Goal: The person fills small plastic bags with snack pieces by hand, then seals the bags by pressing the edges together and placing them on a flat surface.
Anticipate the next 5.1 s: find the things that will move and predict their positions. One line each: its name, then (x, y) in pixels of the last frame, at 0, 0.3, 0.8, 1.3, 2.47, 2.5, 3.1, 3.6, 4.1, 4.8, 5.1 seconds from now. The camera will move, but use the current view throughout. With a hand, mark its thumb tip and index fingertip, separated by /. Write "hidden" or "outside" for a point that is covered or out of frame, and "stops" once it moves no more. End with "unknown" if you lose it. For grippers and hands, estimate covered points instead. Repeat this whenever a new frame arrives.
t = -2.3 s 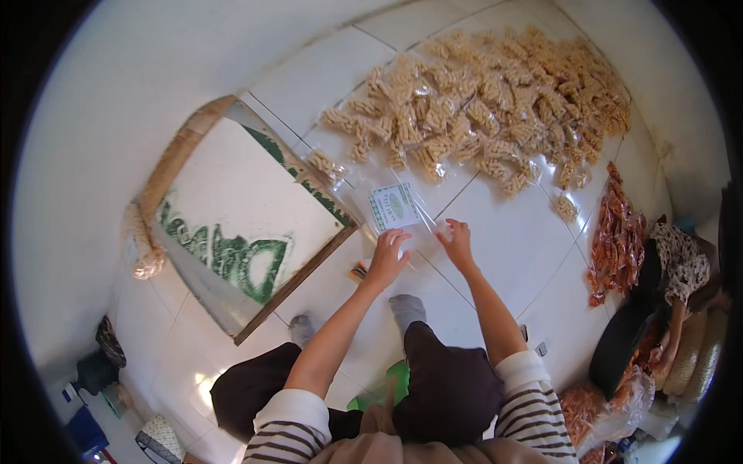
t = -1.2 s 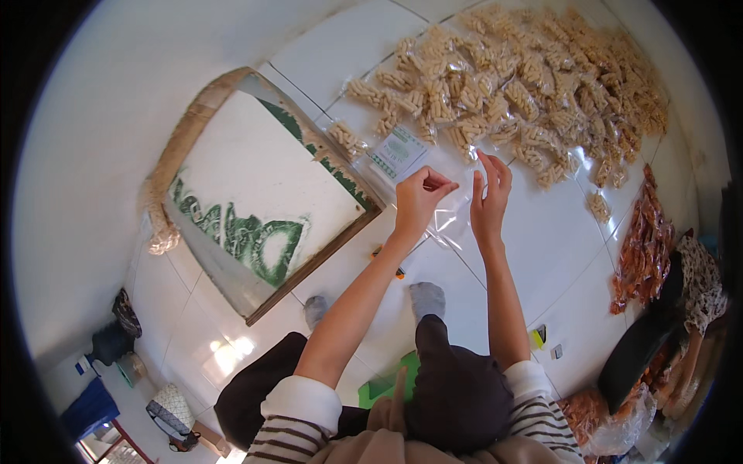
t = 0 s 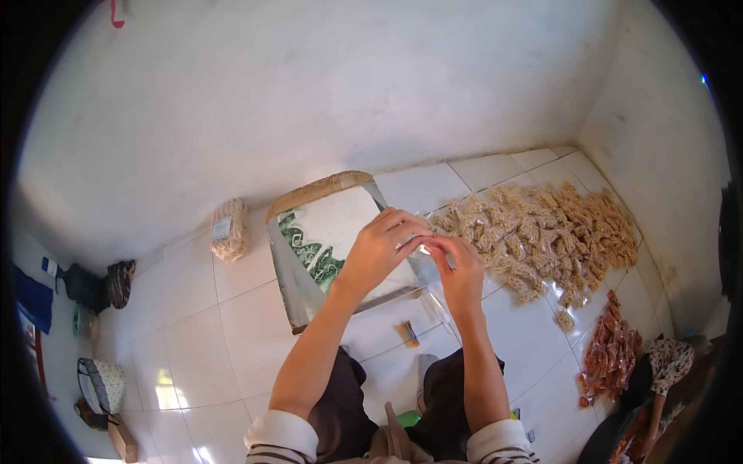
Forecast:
large clear plastic bag: (409, 269) (412, 273) (449, 266) (362, 240) (358, 278) (356, 277) (332, 225) (335, 239) (359, 264) (346, 262) (346, 262)
left hand: (421, 241)/(426, 233) (408, 233)/(406, 225) (372, 265)/(373, 259) (334, 212)/(346, 220) (361, 266)/(337, 257) (360, 264)/(336, 257) (283, 219)/(280, 200) (321, 276)/(325, 256) (354, 294)/(342, 265) (502, 267)/(498, 234) (502, 249)/(500, 224)
right hand: (431, 249)/(434, 242) (441, 249)/(444, 240) (531, 232)/(530, 224) (374, 259)/(380, 233) (392, 251)/(390, 248) (389, 252)/(387, 249) (396, 190)/(378, 177) (393, 259)/(378, 248) (393, 292)/(394, 261) (559, 298)/(569, 287) (539, 261)/(553, 249)

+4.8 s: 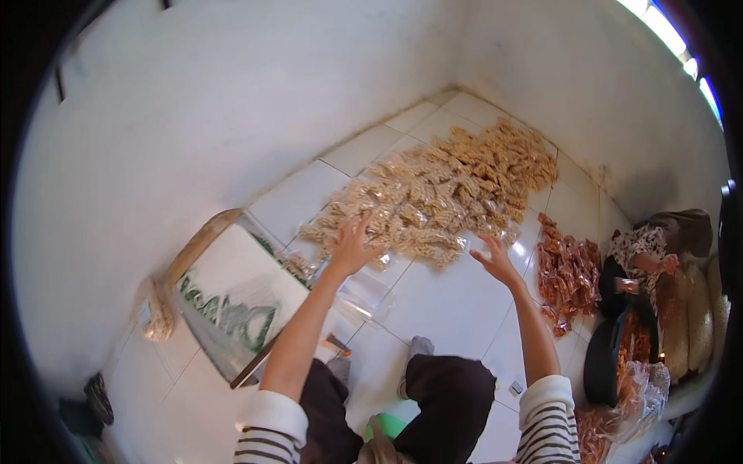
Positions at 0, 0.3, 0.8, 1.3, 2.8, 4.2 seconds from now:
bunch of small snack packets: hidden hidden hidden hidden (424, 210) (246, 300)
left hand: (388, 249)/(372, 216) (393, 224)/(383, 199) (413, 240)/(407, 220) (470, 279)/(479, 255) (406, 227)/(416, 199) (226, 275)/(228, 277)
right hand: (471, 253)/(480, 236) (440, 219)/(452, 200) (421, 238)/(428, 220) (491, 274)/(503, 267) (427, 214)/(437, 198) (244, 328)/(235, 281)

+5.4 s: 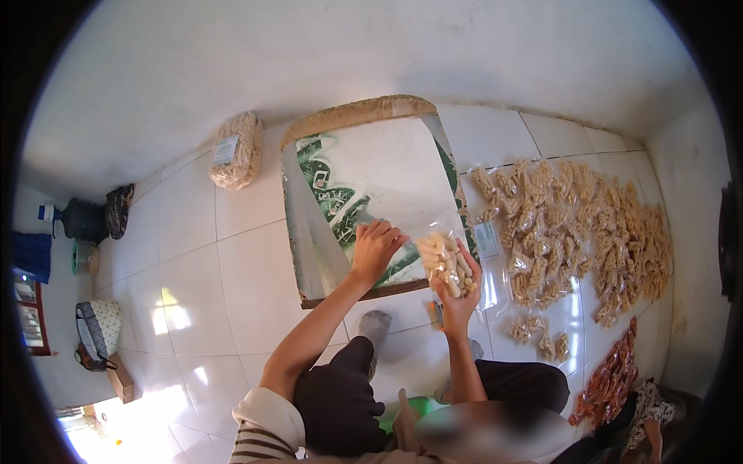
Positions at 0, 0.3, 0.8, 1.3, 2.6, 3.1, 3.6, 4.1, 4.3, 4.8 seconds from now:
large clear plastic bag: (404, 215) (422, 218) (414, 220) (408, 221) (391, 228) (400, 229) (397, 228) (403, 215) (388, 219) (388, 219)
bunch of small snack packets: (447, 262) (444, 261) (412, 254) (390, 232) (394, 193) (390, 203) (395, 197) (392, 203) stops
left hand: (405, 239)/(398, 238) (407, 230)/(413, 224) (417, 240)/(423, 229) (418, 241)/(361, 213) (371, 339)/(376, 302) (371, 222)/(370, 211) (372, 228)/(385, 214) (373, 200)/(377, 182) (516, 237)/(533, 218) (526, 338)/(542, 327)
right hand: (433, 275)/(462, 247) (446, 266)/(452, 254) (425, 244)/(413, 237) (398, 246)/(405, 227) (387, 204)/(409, 182) (387, 221)/(406, 200) (402, 221)/(418, 219) (517, 300)/(514, 289) (589, 321)/(591, 313) (529, 352)/(543, 337)

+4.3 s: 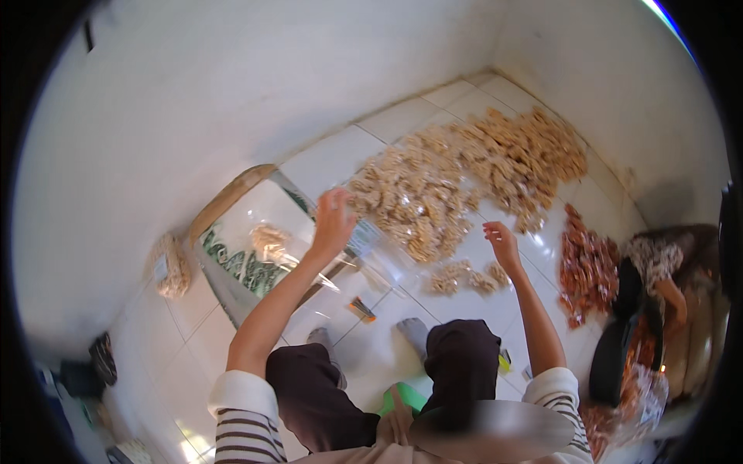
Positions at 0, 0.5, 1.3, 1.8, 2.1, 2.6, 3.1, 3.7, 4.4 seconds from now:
bunch of small snack packets: (461, 276) (464, 281) (467, 215) (351, 234) (328, 238) (265, 270) (276, 261) (358, 277) (343, 286)
left hand: (351, 217)/(351, 196) (456, 288)/(463, 270) (453, 200)/(467, 206) (315, 206)/(349, 198) (304, 229)/(300, 202) (243, 239)/(242, 241) (248, 234)/(252, 236) (342, 300)/(333, 290) (322, 282)/(318, 288)
right hand: (484, 234)/(482, 227) (471, 297)/(473, 277) (466, 229)/(468, 215) (360, 286)/(355, 219) (324, 274)/(339, 221) (282, 298)/(271, 246) (285, 283)/(294, 235) (364, 283)/(378, 274) (344, 295)/(365, 281)

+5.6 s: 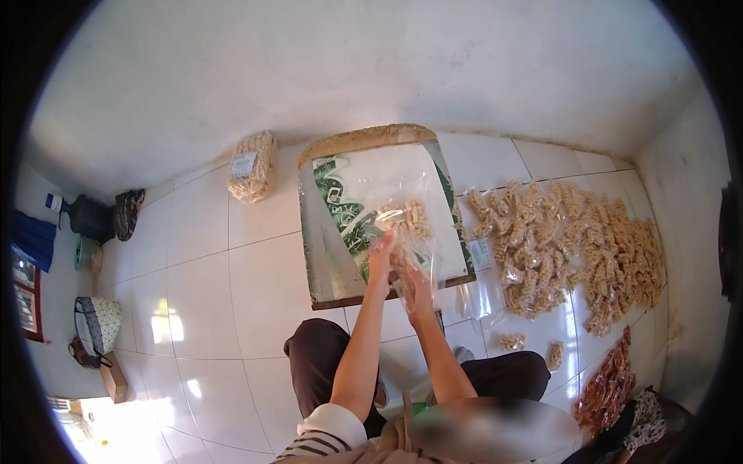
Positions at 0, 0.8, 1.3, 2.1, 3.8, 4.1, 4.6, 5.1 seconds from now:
large clear plastic bag: (404, 238) (405, 237) (410, 234) (411, 223) stops
bunch of small snack packets: (403, 260) (402, 250) (398, 228) (404, 216) stops
bunch of small snack packets: hidden hidden hidden hidden (571, 326) (516, 284) (443, 279) (440, 295)
left hand: (393, 235)/(379, 241) (400, 232)/(372, 234) (408, 245)/(389, 238) (537, 266)/(515, 233) (570, 312)/(569, 315) (501, 262)/(525, 266) (422, 258)/(441, 246) (429, 253)/(427, 256)
right hand: (410, 269)/(406, 261) (391, 263)/(413, 239) (403, 260)/(418, 239) (540, 307)/(541, 291) (570, 335)/(589, 324) (517, 316)/(533, 294) (421, 303)/(459, 277) (420, 322)/(454, 270)

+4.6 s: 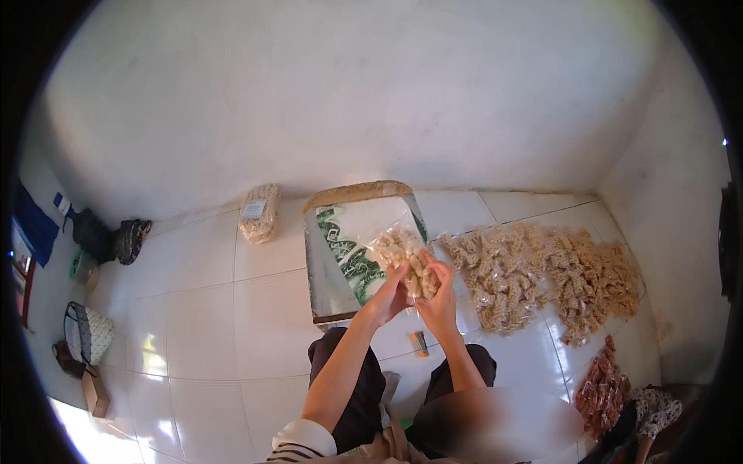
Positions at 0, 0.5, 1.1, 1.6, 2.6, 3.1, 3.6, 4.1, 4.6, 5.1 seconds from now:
large clear plastic bag: (385, 249) (385, 249) (407, 269) (410, 274) (401, 273) (397, 268) (407, 269) (406, 267) (400, 266) (406, 268)
bunch of small snack packets: (419, 274) (419, 292) (475, 309) (441, 328) (439, 327) (413, 303) (400, 282) (392, 276) (386, 274) (390, 263)
left hand: (403, 259)/(417, 258) (409, 263)/(408, 266) (434, 311)/(422, 284) (432, 307)/(439, 290) (385, 311)/(382, 313) (370, 264)/(362, 260) (389, 268)/(386, 264) (402, 277)/(379, 268) (394, 288)/(372, 278) (401, 270)/(389, 249)
right hand: (405, 290)/(429, 266) (406, 312)/(427, 269) (474, 312)/(479, 307) (442, 329)/(442, 326) (452, 325)/(444, 322) (408, 307)/(419, 296) (393, 290)/(405, 274) (390, 291)/(402, 269) (394, 292)/(399, 271) (393, 301)/(403, 280)

